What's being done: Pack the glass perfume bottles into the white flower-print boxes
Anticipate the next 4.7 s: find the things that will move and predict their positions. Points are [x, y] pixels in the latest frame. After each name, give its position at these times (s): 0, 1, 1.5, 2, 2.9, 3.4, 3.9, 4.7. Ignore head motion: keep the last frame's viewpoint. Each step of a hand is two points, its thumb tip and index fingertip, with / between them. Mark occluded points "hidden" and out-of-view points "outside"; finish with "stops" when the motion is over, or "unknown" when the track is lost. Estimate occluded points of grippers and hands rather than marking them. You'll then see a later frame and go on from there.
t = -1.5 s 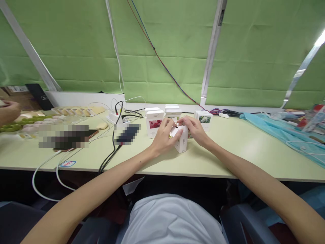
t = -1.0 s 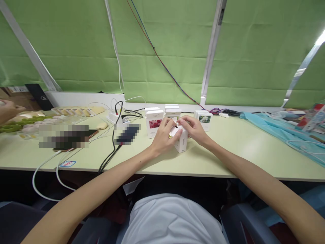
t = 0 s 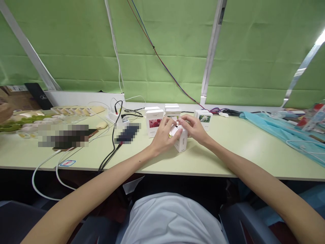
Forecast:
right hand: [179, 120]/[178, 124] [179, 120]/[178, 123] [179, 120]/[178, 124] [177, 122]/[177, 123] [179, 125]/[178, 122] stops

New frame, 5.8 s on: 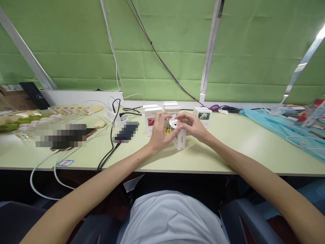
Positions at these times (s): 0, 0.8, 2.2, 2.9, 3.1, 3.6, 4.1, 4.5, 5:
left hand: [180, 127]/[174, 119] [181, 127]/[175, 118] [181, 128]/[179, 119] [182, 127]/[181, 110] [182, 128]/[183, 113] [181, 128]/[182, 114] [182, 128]/[176, 115] [182, 128]/[174, 115] [181, 130]/[173, 115]
right hand: [178, 126]/[176, 121] [177, 126]/[175, 121] [177, 125]/[177, 122] [178, 124]/[178, 112] [179, 125]/[179, 112] [179, 125]/[178, 114] [177, 123]/[177, 115] [177, 124]/[176, 115] [176, 124]/[173, 120]

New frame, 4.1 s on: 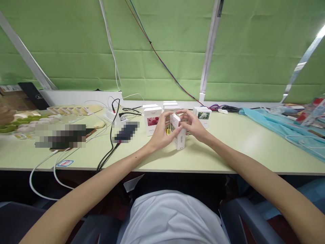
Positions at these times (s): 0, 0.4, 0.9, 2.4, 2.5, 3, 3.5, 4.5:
right hand: [177, 123]/[176, 115] [176, 123]/[176, 114] [176, 124]/[172, 120] [176, 123]/[173, 119] [178, 121]/[174, 118] [179, 121]/[178, 114] [178, 119]/[178, 117] [180, 115]/[180, 116]

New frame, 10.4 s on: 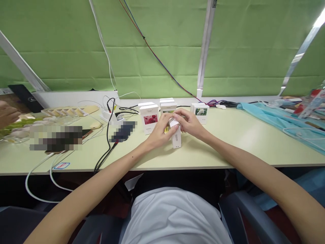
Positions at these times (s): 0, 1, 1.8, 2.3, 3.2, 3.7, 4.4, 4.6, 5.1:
right hand: [173, 115]/[172, 118] [173, 119]/[172, 118] [173, 118]/[172, 116] [173, 118]/[169, 114] [173, 119]/[167, 118] stops

